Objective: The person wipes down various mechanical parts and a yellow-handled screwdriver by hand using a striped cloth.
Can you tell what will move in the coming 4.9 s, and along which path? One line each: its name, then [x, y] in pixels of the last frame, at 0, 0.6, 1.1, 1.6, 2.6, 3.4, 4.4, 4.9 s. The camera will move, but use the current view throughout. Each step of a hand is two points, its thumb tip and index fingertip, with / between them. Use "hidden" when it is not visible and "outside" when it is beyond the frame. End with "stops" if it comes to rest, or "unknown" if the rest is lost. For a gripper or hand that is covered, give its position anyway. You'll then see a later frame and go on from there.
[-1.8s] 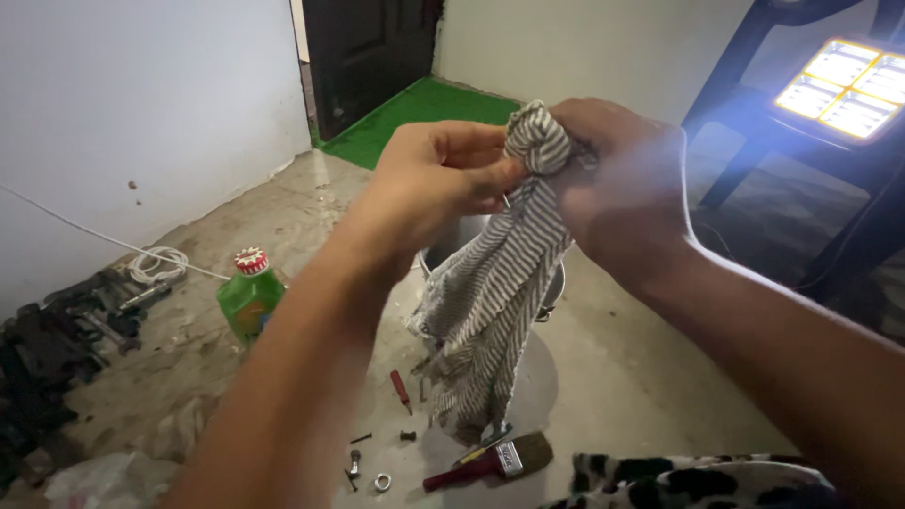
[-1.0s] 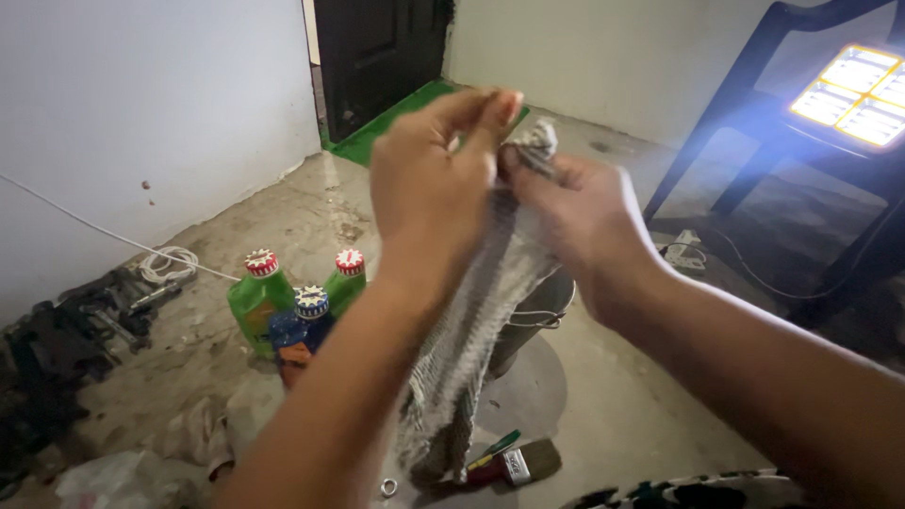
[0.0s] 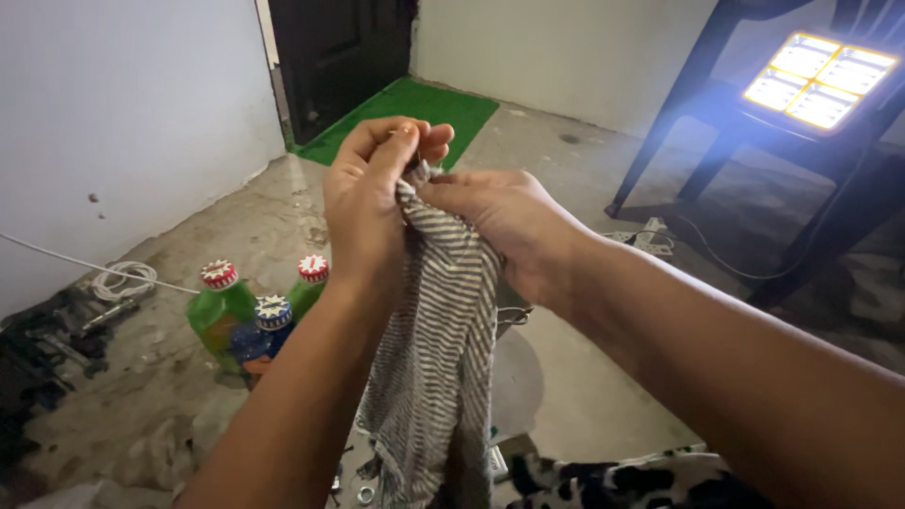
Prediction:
striped cloth: [438, 339] [452, 356] [451, 363] [441, 351] [314, 425] outside outside outside
small bent metal part: [420, 158] hidden hidden hidden [325, 41] outside outside outside
left hand: [405, 126]/[418, 128] [470, 154]/[467, 153] [461, 140]/[462, 129] [428, 94]/[435, 95] outside outside outside outside
right hand: [427, 187]/[418, 198] [464, 191]/[452, 211] [446, 199]/[452, 213] [420, 144]/[398, 152] [323, 48]/[280, 95] outside outside outside

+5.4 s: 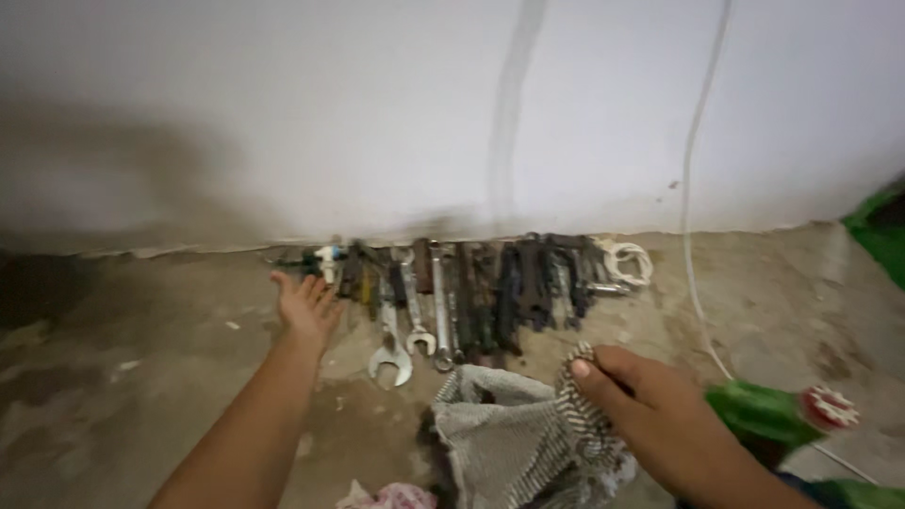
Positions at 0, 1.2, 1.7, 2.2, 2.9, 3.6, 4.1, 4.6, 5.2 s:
striped cloth: [526, 438] hidden outside hidden hidden hidden hidden hidden hidden
left hand: [273, 273]/[311, 277] outside outside unknown

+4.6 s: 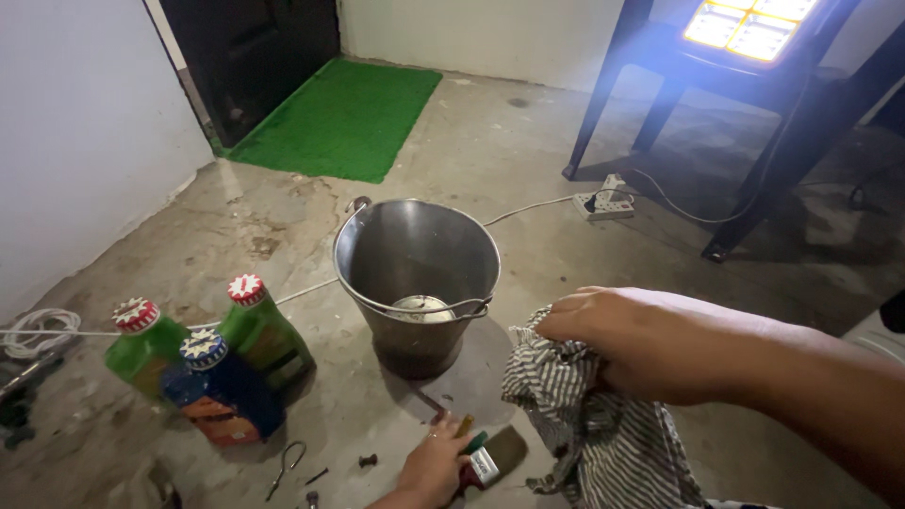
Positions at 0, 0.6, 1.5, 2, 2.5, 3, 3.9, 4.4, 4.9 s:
striped cloth: [597, 421] [524, 434] [572, 408] [575, 457] [532, 508] outside [461, 456] [449, 441] [462, 435]
yellow-handled screwdriver: [461, 427] [410, 480] [380, 504] outside hidden hidden hidden hidden hidden
green-handled screwdriver: [475, 443] [420, 502] hidden hidden hidden outside stops
red-handled screwdriver: [437, 420] hidden hidden outside stops
left hand: [463, 463]/[473, 435] [401, 499]/[406, 470] [442, 445]/[449, 406] [442, 508]/[443, 504] outside outside [463, 329]/[477, 330] [441, 291]/[447, 318] [439, 256]/[433, 281]
right hand: [616, 364]/[549, 349] [522, 372]/[447, 347] [572, 350]/[520, 339] [577, 382]/[506, 356] [522, 459]/[474, 405] [444, 488]/[472, 460] [532, 226]/[526, 262] [418, 311]/[382, 243] [427, 307]/[463, 306]

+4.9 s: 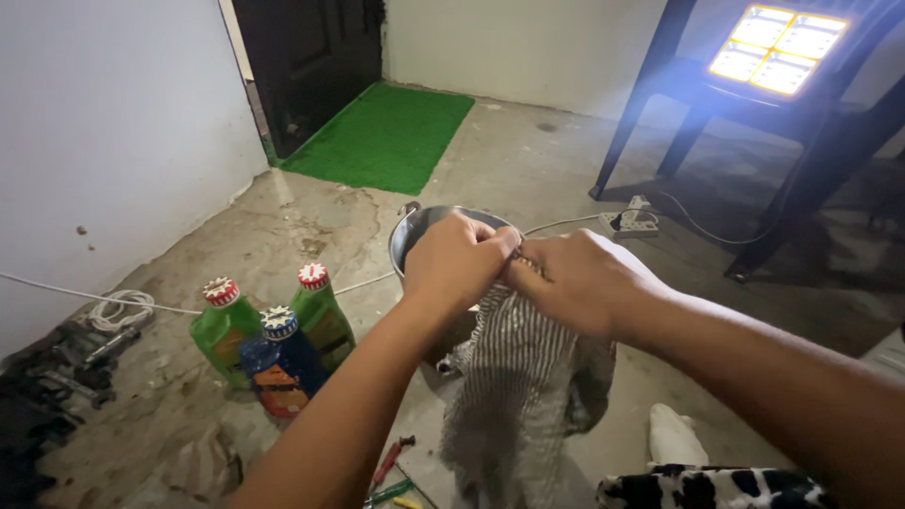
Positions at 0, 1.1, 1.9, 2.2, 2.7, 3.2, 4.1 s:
striped cloth: [523, 368] [488, 379] [389, 424] [386, 422] [299, 487] [350, 469] [362, 412]
yellow-handled screwdriver: hidden [482, 216] [422, 257] [399, 244] [288, 291] [262, 318] [328, 289]
left hand: [511, 233]/[501, 256] [465, 220]/[482, 219] [420, 234]/[439, 236] [398, 246]/[422, 255] [262, 306]/[288, 326] [262, 313]/[282, 323] [327, 264]/[341, 274]
right hand: [504, 266]/[525, 274] [492, 228]/[483, 256] [410, 299]/[389, 316] [401, 290]/[379, 293] [304, 335]/[294, 374] [322, 335]/[340, 366] [377, 282]/[362, 284]

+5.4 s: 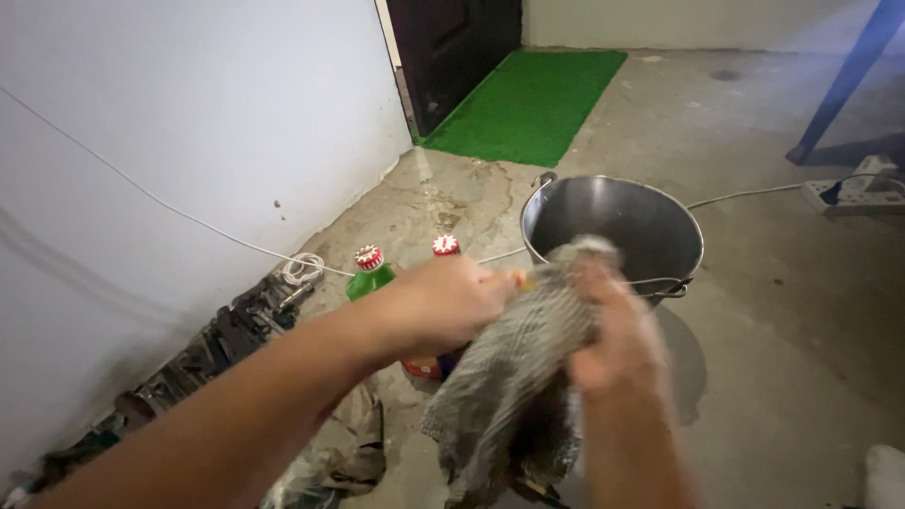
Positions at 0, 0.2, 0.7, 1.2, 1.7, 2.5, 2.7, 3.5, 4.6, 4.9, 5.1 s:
striped cloth: [516, 368] [562, 368] [501, 380] [517, 387] [540, 379] [516, 365] [531, 380] [717, 410] [643, 406] [614, 387] [597, 375]
yellow-handled screwdriver: [525, 283] [473, 276] [486, 233] [496, 225] [510, 245] [501, 246] [457, 224] [543, 432] [499, 366] [547, 331] [546, 264]
green-handled screwdriver: hidden hidden hidden hidden hidden hidden hidden [536, 476] [516, 362] [578, 291] [584, 256]
left hand: [517, 271]/[486, 310] [461, 283]/[460, 313] [500, 240]/[499, 249] [504, 236]/[517, 252] [514, 205]/[519, 227] [491, 181]/[513, 207] [433, 170]/[452, 193] [538, 441]/[530, 434] [515, 368]/[517, 369] [582, 314]/[580, 297] [600, 277]/[584, 260]
right hand: [595, 263]/[579, 260] [638, 262]/[621, 253] [505, 271]/[482, 258] [519, 266]/[487, 260] [538, 279]/[502, 286] [523, 274]/[494, 252] [532, 280]/[509, 276] [706, 301]/[700, 280] [650, 330]/[658, 305] [629, 297]/[608, 289] [621, 273]/[587, 257]

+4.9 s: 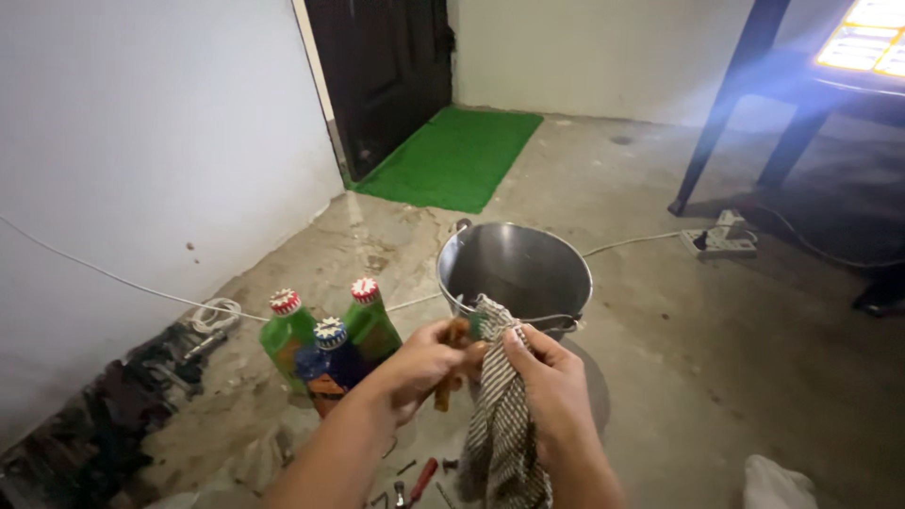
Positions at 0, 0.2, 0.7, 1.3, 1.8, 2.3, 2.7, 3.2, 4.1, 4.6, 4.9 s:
striped cloth: [502, 417] [483, 406] [459, 410] [438, 398] [487, 387] [463, 360] [496, 359] [472, 362] [301, 409] [301, 441] [311, 437]
yellow-handled screwdriver: [448, 368] [443, 306] [439, 284] [413, 314] [344, 296] [408, 294] [466, 292] [444, 282] [228, 352] [255, 323] [262, 309]
green-handled screwdriver: [474, 329] [473, 298] [476, 271] [434, 252] [369, 226] hidden hidden hidden [294, 314] [284, 311] [293, 296]
left hand: [478, 350]/[478, 335] [489, 317]/[476, 302] [476, 289]/[473, 277] [439, 259]/[450, 264] [363, 233]/[379, 237] [461, 284]/[466, 305] [487, 284]/[466, 319] [476, 261]/[445, 311] [268, 308]/[266, 319] [291, 327]/[302, 324] [297, 308]/[306, 315]
right hand: [512, 334]/[498, 327] [501, 313]/[476, 299] [464, 330]/[453, 325] [463, 305]/[449, 310] [523, 299]/[497, 303] [474, 297]/[490, 259] [526, 287]/[508, 282] [484, 316]/[476, 294] [309, 357]/[315, 323] [299, 343]/[300, 332] [312, 339]/[300, 339]

